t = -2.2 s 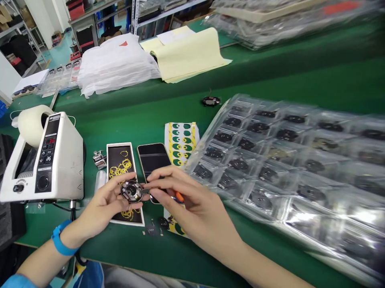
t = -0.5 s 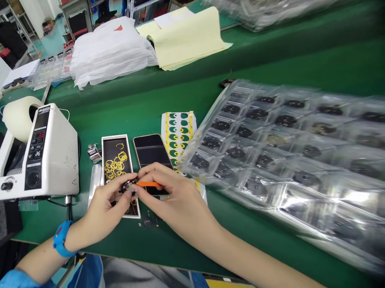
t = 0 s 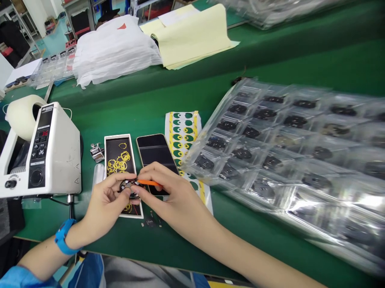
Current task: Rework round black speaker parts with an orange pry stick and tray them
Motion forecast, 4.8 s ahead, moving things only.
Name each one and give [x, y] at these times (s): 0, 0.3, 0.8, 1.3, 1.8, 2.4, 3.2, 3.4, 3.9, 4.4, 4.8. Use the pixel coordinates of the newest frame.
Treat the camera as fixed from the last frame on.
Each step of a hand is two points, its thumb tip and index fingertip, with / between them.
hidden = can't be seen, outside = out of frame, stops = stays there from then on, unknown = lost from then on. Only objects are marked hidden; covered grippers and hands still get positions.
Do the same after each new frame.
orange pry stick: [150, 183] [149, 184] [164, 218] [161, 206] [161, 207] [181, 214] [164, 231] [167, 209] [161, 208] [160, 208] [163, 196]
round black speaker part: [129, 187] [130, 189] [126, 190] [128, 194] [128, 194] [129, 196] [123, 197] [124, 196] [125, 187] [124, 189] [130, 192]
left hand: [139, 190]/[138, 179] [134, 190]/[138, 186] [137, 189]/[122, 188] [139, 196]/[136, 185] [135, 197]/[136, 187] [136, 191]/[125, 190] [130, 199]/[126, 200] [134, 197]/[127, 198] [130, 182]/[127, 186] [127, 182]/[120, 194] [122, 204]/[144, 191]
right hand: [138, 183]/[137, 190] [139, 182]/[146, 196] [144, 203]/[130, 202] [143, 193]/[132, 192] [140, 195]/[133, 193] [151, 187]/[145, 187] [139, 200]/[142, 213] [135, 193]/[148, 214] [133, 189]/[150, 208] [131, 191]/[149, 212] [137, 184]/[140, 196]

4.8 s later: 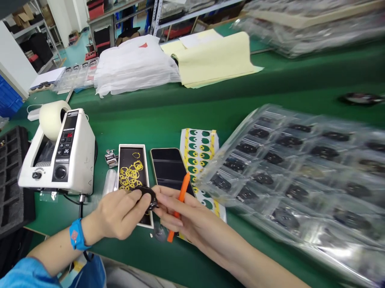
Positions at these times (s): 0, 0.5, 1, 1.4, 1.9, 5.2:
orange pry stick: [179, 206] [197, 209] [218, 213] [188, 195] [186, 191] [206, 182]
round black speaker part: [145, 198] [153, 196] [161, 195] [158, 193] [154, 191] [191, 121]
left hand: [135, 208]/[160, 199] [48, 201]/[74, 203] [57, 201]/[61, 216] [150, 193]/[139, 209] [146, 191]/[137, 207] [88, 210]/[100, 200]

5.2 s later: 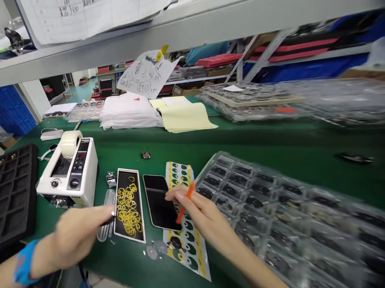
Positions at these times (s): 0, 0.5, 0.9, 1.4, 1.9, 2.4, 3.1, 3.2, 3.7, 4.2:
orange pry stick: [186, 202] [205, 219] [184, 218] [181, 232] [191, 236] [181, 237] [171, 244] [169, 246] [193, 237] hidden
round black speaker part: [108, 219] [128, 189] [136, 199] [136, 199] [141, 202] [142, 203] [141, 206] [141, 207] [138, 213] [132, 216]
yellow adhesive backing ring: hidden [128, 189] [136, 199] [136, 199] [141, 204] [141, 204] [141, 206] [140, 207] [137, 212] [131, 215]
left hand: [97, 213]/[108, 206] [127, 192]/[130, 177] [134, 203]/[141, 188] [132, 203]/[139, 186] [140, 207]/[143, 190] [142, 207]/[144, 191] [142, 207]/[144, 192] [140, 207]/[144, 193] [147, 216]/[148, 205] [141, 219]/[143, 215]
right hand: [174, 189]/[166, 203] [181, 209]/[170, 214] [166, 213]/[153, 216] [169, 227]/[153, 228] [167, 222]/[158, 216] [161, 220]/[150, 214] [158, 230]/[146, 223] [160, 234]/[145, 226] [178, 224]/[162, 221] unknown

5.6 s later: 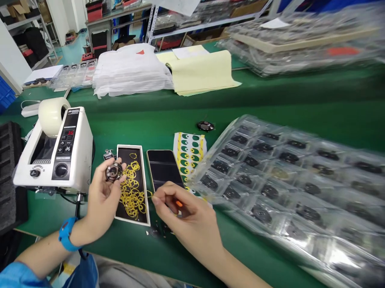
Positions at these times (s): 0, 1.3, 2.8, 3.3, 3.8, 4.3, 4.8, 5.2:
orange pry stick: [179, 206] outside [194, 194] [182, 195] [177, 195] [169, 198] [171, 204] [183, 227]
round black speaker part: [114, 171] [115, 171] [142, 191] [144, 194] [143, 194] [140, 193] stops
thin black disc insert: hidden hidden [154, 193] [146, 195] [144, 195] [141, 195] hidden hidden
left hand: [119, 180]/[118, 162] [122, 177]/[118, 159] [141, 200]/[152, 175] [139, 208]/[152, 181] [143, 204]/[153, 184] [146, 192]/[148, 185] [141, 194]/[146, 194] [147, 193]/[132, 191]
right hand: [156, 195]/[156, 207] [383, 173]/outside [158, 190]/[157, 201] [152, 193]/[152, 202] [149, 191]/[149, 201] [149, 189]/[152, 197] [153, 190]/[153, 198] [157, 205]/[143, 205]

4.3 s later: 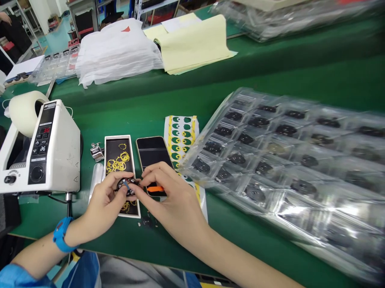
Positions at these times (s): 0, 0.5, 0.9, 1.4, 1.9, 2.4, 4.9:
orange pry stick: [155, 189] [156, 195] [168, 218] [163, 207] [164, 208] [176, 215] hidden
round black speaker part: [127, 186] [128, 186] [125, 187] [125, 193] [125, 195] [123, 192] hidden
left hand: [132, 185]/[135, 177] [128, 187]/[134, 187] [132, 186]/[119, 185] [134, 193]/[133, 183] [128, 195]/[134, 183] [130, 189]/[121, 187] [16, 216]/[26, 229]
right hand: [136, 181]/[139, 189] [139, 183]/[138, 191] [142, 198]/[129, 199] [138, 193]/[128, 191] [138, 194]/[130, 192] [145, 186]/[138, 188] unknown

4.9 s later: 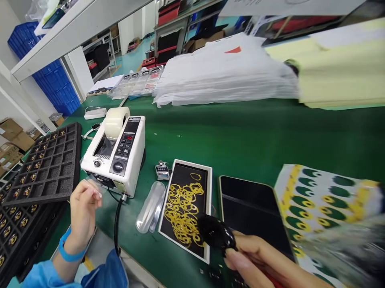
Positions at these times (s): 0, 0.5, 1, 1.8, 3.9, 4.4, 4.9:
orange pry stick: hidden [295, 263] [285, 249] [295, 259] hidden [249, 181] [355, 223]
round black speaker part: hidden [214, 228] [218, 230] [220, 239] hidden [215, 136] [215, 136]
round black speaker part: hidden hidden hidden hidden hidden [37, 165] [143, 209]
piece of clear tape: [95, 185] [146, 196] [222, 241] [233, 257] hidden hidden hidden
left hand: [95, 185]/[97, 198] [141, 198]/[142, 214] [226, 242]/[201, 248] [233, 242]/[195, 243] [71, 197]/[72, 190] [40, 155]/[39, 156] [153, 212]/[161, 195]

